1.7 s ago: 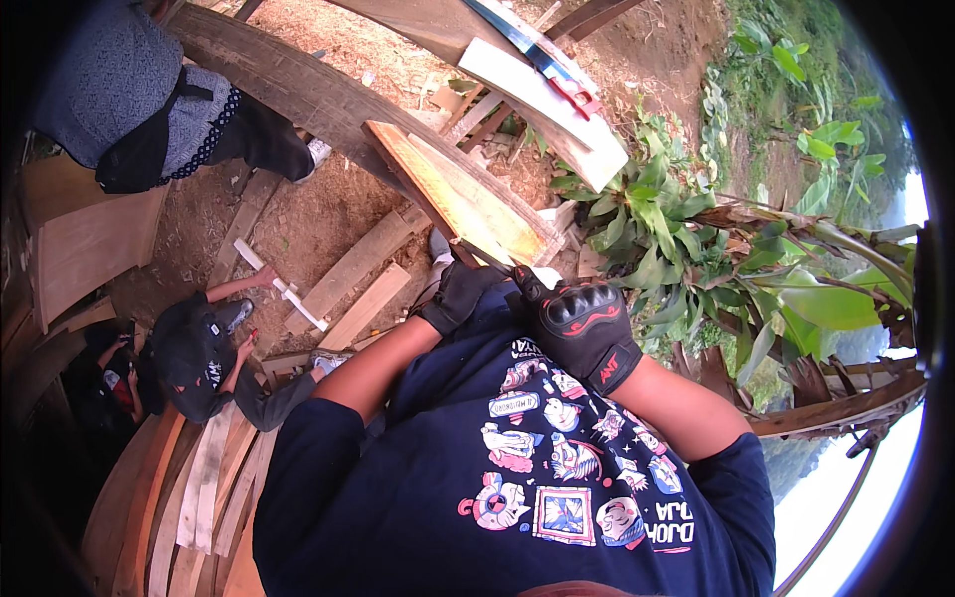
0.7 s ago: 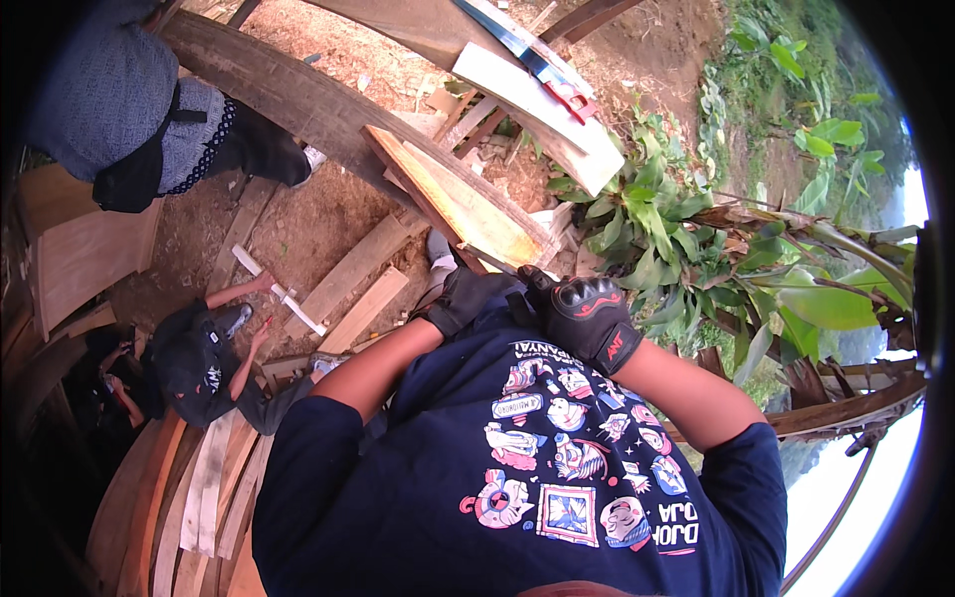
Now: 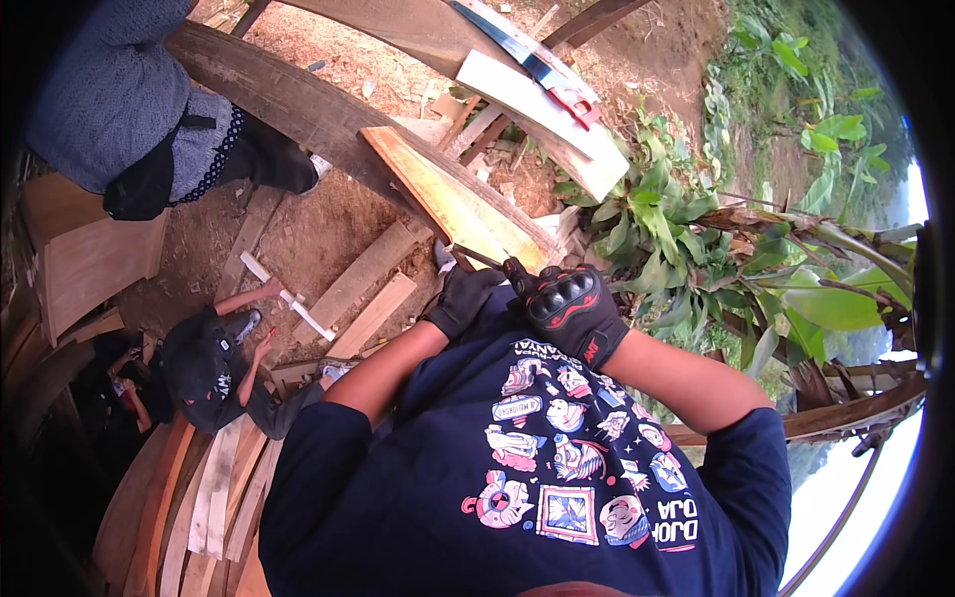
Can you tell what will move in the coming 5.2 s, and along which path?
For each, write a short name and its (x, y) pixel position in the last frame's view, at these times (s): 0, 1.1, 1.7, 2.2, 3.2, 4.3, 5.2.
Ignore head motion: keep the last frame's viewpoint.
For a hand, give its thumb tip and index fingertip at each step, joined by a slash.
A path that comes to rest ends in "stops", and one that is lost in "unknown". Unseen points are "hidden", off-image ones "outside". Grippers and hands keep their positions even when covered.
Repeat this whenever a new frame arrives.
tapered wooden board: (455, 209) (453, 203) (443, 200) (445, 198) (445, 195) (417, 196) (347, 199)
blue-handled chisel: (501, 269) (503, 265) (501, 261) (501, 256) (491, 251) (481, 252) (563, 266)
left hand: (498, 275)/(501, 273) (501, 272)/(507, 261) (499, 276)/(500, 268) (502, 272)/(504, 269) (495, 278)/(496, 268) (472, 289)/(480, 279) (338, 181)/(298, 163)
right hand: (533, 300)/(522, 282) (520, 299)/(517, 269) (517, 299)/(514, 262) (515, 295)/(514, 258) (512, 275)/(503, 247) (494, 287)/(491, 255) (577, 287)/(568, 253)

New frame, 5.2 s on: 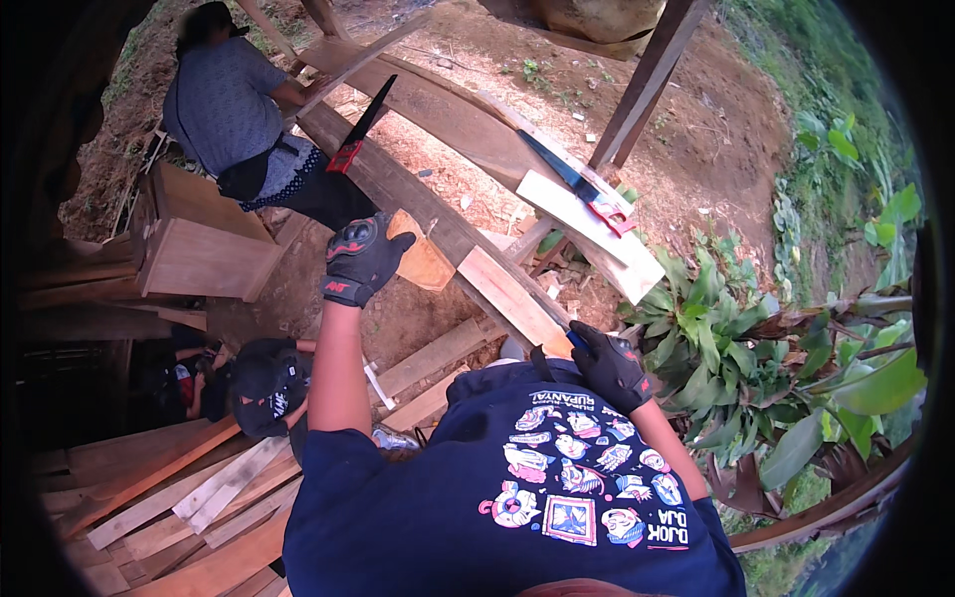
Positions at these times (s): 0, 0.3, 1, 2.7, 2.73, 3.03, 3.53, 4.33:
tapered wooden board: (413, 254) (481, 270) (520, 301) (515, 293) (515, 294) (519, 298) (507, 295) (506, 295)
blue-handled chisel: (569, 334) (598, 324) (574, 271) (559, 256) (561, 254) (566, 261) (593, 235) (579, 250)
left hand: (408, 239)/(388, 224) (481, 249)/(462, 226) (536, 261)/(513, 264) (506, 249)/(493, 256) (507, 247)/(494, 258) (510, 251)/(495, 272) (496, 238)/(485, 263) (489, 237)/(480, 258)
right hand: (577, 350)/(576, 326) (615, 350)/(615, 322) (578, 266)/(587, 250) (545, 209)/(542, 239) (547, 208)/(544, 238) (555, 211)/(554, 239) (579, 191)/(576, 224) (565, 210)/(558, 241)

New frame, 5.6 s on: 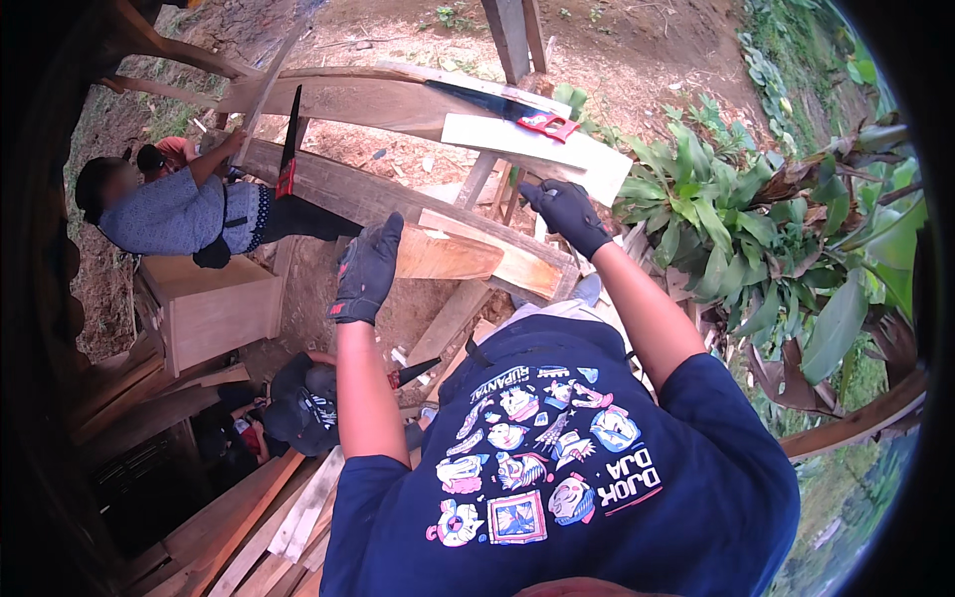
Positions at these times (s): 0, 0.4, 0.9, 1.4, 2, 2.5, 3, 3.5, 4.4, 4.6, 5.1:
blue-handled chisel: (531, 197) (467, 205) (453, 197) (453, 196) (446, 202) (449, 198) (462, 187) (457, 200) (455, 216) (458, 214) (460, 205)
left hand: (396, 214)/(387, 230) (406, 223)/(396, 238) (408, 230)/(399, 242) (411, 230)/(401, 246) (407, 229)/(398, 243) (407, 228)/(399, 244) stops
right hand: (522, 189)/(538, 210) (443, 146)/(453, 189) (430, 139)/(434, 181) (422, 157)/(428, 192) (419, 172)/(423, 198) (422, 149)/(424, 181) (422, 156)/(432, 192) (442, 157)/(447, 190) (430, 187)/(444, 217) (429, 180)/(444, 215) (434, 176)/(444, 207)

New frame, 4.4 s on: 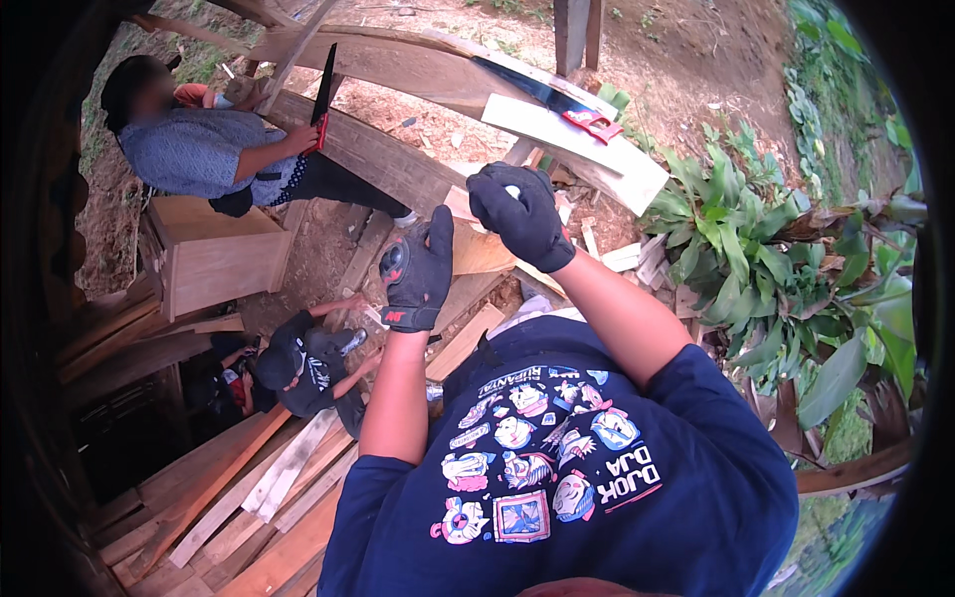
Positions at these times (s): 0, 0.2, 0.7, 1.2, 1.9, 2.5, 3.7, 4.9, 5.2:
blue-handled chisel: (500, 206) (507, 206) (507, 196) (488, 205) (514, 211) (501, 210) (574, 224) (510, 199) (498, 212)
left hand: (443, 214)/(434, 232) (441, 216)/(431, 234) (437, 213)/(428, 229) (442, 212)/(433, 231) (436, 214)/(427, 231) (438, 208)/(431, 226) (449, 250)/(429, 246) (431, 257)/(411, 258) (435, 258)/(416, 262)
right hand: (479, 172)/(487, 205) (483, 165)/(490, 204) (486, 161)/(489, 195) (468, 174)/(479, 203) (490, 185)/(497, 210) (483, 173)/(491, 196) (568, 213)/(575, 226) (499, 146)/(496, 179) (471, 170)/(465, 181)

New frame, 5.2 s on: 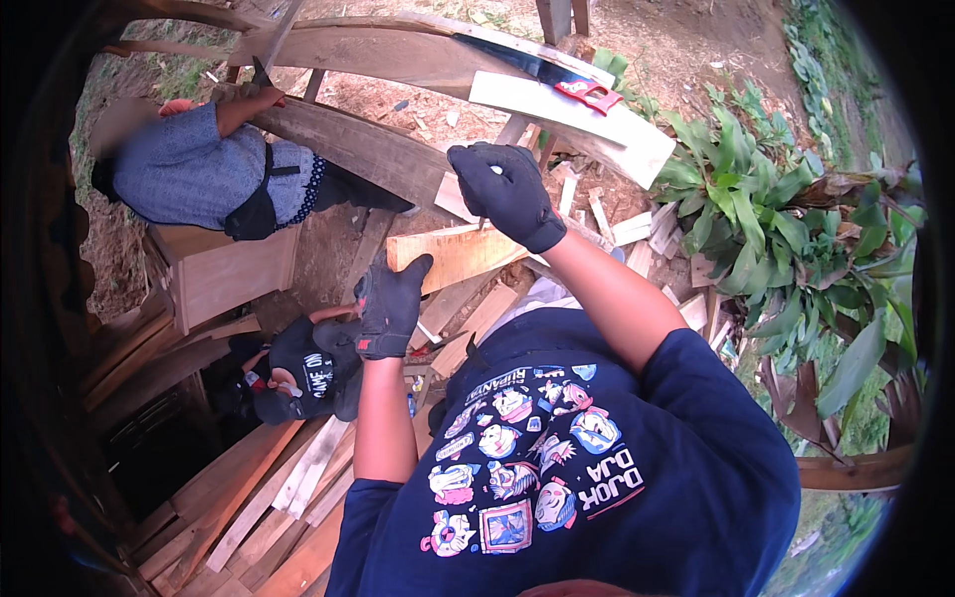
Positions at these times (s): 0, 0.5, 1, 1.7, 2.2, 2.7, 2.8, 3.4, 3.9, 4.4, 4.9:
left hand: (427, 257)/(410, 261) (435, 258)/(420, 258) (431, 257)/(414, 257) (437, 257)/(419, 258) (442, 257)/(423, 260) (444, 253)/(430, 254) stops
right hand: (451, 165)/(448, 175) (442, 173)/(437, 174) (459, 152)/(466, 185) (431, 188)/(423, 188) (449, 192)/(443, 196) (461, 174)/(461, 183) (455, 176)/(469, 192) (456, 160)/(467, 184) (473, 184)/(467, 190) (471, 186)/(478, 202) (479, 184)/(471, 188)

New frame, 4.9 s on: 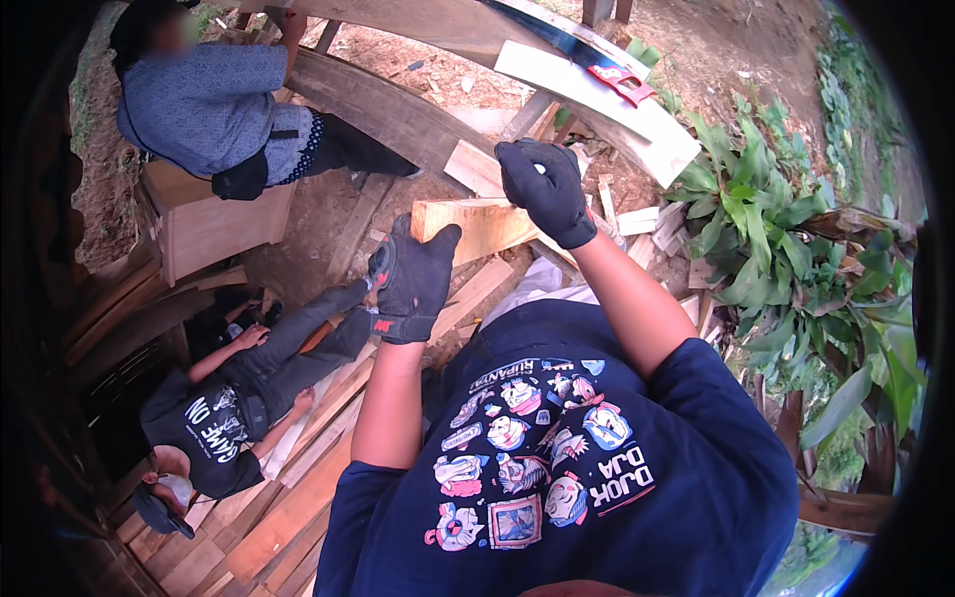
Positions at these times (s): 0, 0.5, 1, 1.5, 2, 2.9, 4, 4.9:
blue-handled chisel: (525, 188) (519, 182) (524, 179) (527, 178) (527, 181) (520, 180) (502, 180) (491, 178)
right hand: (504, 163)/(493, 165) (497, 156)/(486, 154) (496, 136)/(494, 147) (499, 140)/(497, 153) (499, 141)/(496, 151) (484, 157)/(486, 170) (474, 166)/(474, 175) (457, 170)/(457, 172)

